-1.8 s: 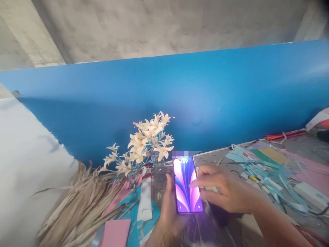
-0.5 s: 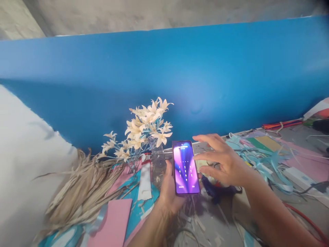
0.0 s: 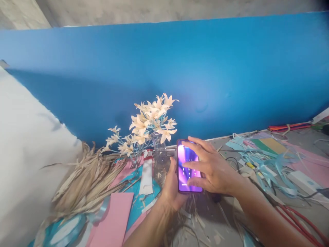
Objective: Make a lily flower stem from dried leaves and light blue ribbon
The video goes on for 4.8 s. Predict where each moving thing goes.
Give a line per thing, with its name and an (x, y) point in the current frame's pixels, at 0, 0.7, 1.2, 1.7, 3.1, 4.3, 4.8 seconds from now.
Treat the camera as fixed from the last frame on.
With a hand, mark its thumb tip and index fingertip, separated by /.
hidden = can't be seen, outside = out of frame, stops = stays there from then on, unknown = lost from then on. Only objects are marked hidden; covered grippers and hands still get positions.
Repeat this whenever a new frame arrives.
right hand: (188, 184)/(185, 168) (200, 179)/(191, 160) (203, 183)/(196, 171) (204, 172)/(197, 159) (220, 172)/(207, 161) unknown

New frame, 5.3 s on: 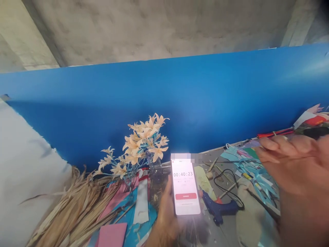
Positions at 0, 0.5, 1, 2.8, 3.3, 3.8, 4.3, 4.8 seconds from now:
smartphone: (185, 185) (189, 186) (191, 187) (184, 152) stops
small dried-leaf lily on a stem: hidden hidden hidden hidden (176, 207) (176, 207) (185, 204) (202, 201)
left hand: (174, 175)/(192, 179) (177, 176)/(197, 181) (178, 177)/(198, 183) unknown

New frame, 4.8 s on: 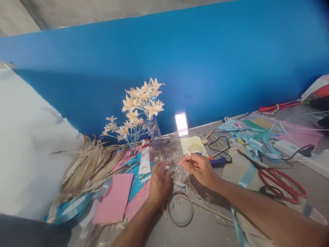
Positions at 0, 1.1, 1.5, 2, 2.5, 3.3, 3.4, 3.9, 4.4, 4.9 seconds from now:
small dried-leaf lily on a stem: (190, 150) (180, 170) (179, 169) (191, 148) (207, 116) (173, 124) (167, 130) (141, 142) (130, 141) (141, 136)
left hand: (170, 171)/(172, 167) (172, 174)/(175, 168) (168, 171)/(172, 171) (160, 173)/(164, 162) unknown
right hand: (182, 164)/(181, 166) (183, 168)/(182, 173) (182, 168)/(182, 173) (183, 160)/(184, 163) (195, 130)/(195, 132) (176, 136)/(176, 137) (170, 140)/(170, 141) (145, 154)/(145, 155) (137, 154)/(136, 155) (142, 150)/(142, 153)

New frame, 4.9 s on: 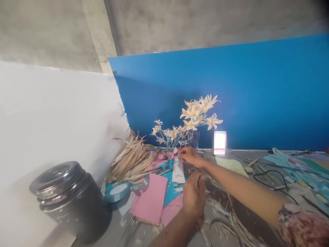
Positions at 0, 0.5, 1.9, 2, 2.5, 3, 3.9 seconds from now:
left hand: (201, 177)/(206, 185) (204, 180)/(208, 188) (203, 172)/(207, 184) (200, 171)/(204, 181) (207, 175)/(207, 173) (223, 186)/(225, 185) unknown
right hand: (180, 157)/(179, 159) (181, 161)/(181, 162) (208, 197)/(211, 200) (209, 193)/(217, 204) (220, 179)/(212, 183) (222, 189)/(216, 192) (223, 217)/(224, 224)

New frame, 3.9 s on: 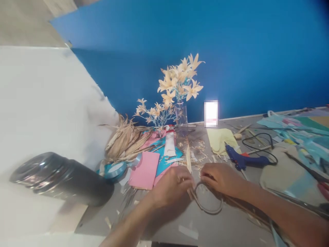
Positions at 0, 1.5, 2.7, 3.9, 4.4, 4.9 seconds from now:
bunch of dried corn husks: (123, 141) (113, 123) (134, 151) (112, 128) (118, 134) (113, 139)
right hand: (204, 179)/(206, 183) (202, 180)/(207, 187) (148, 177)/(153, 175) unknown

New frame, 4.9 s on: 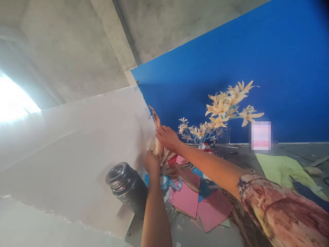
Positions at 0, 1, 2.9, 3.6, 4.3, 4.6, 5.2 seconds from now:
bunch of dried corn husks: (155, 151) (163, 156) stops
long dried corn husk: (157, 127) (274, 148) outside (323, 167) (292, 177) (285, 189) (238, 173)
left hand: (154, 155)/(154, 152) (283, 173)/(273, 170) (226, 167)/(219, 162) (325, 207)/(324, 217) (289, 191)/(280, 195) (310, 202)/(293, 191) (251, 176)/(247, 174)
right hand: (158, 136)/(158, 137) outside outside/(326, 155) (316, 172)/(303, 187) (292, 193)/(297, 196) (290, 201)/(299, 208) (308, 240)/outside

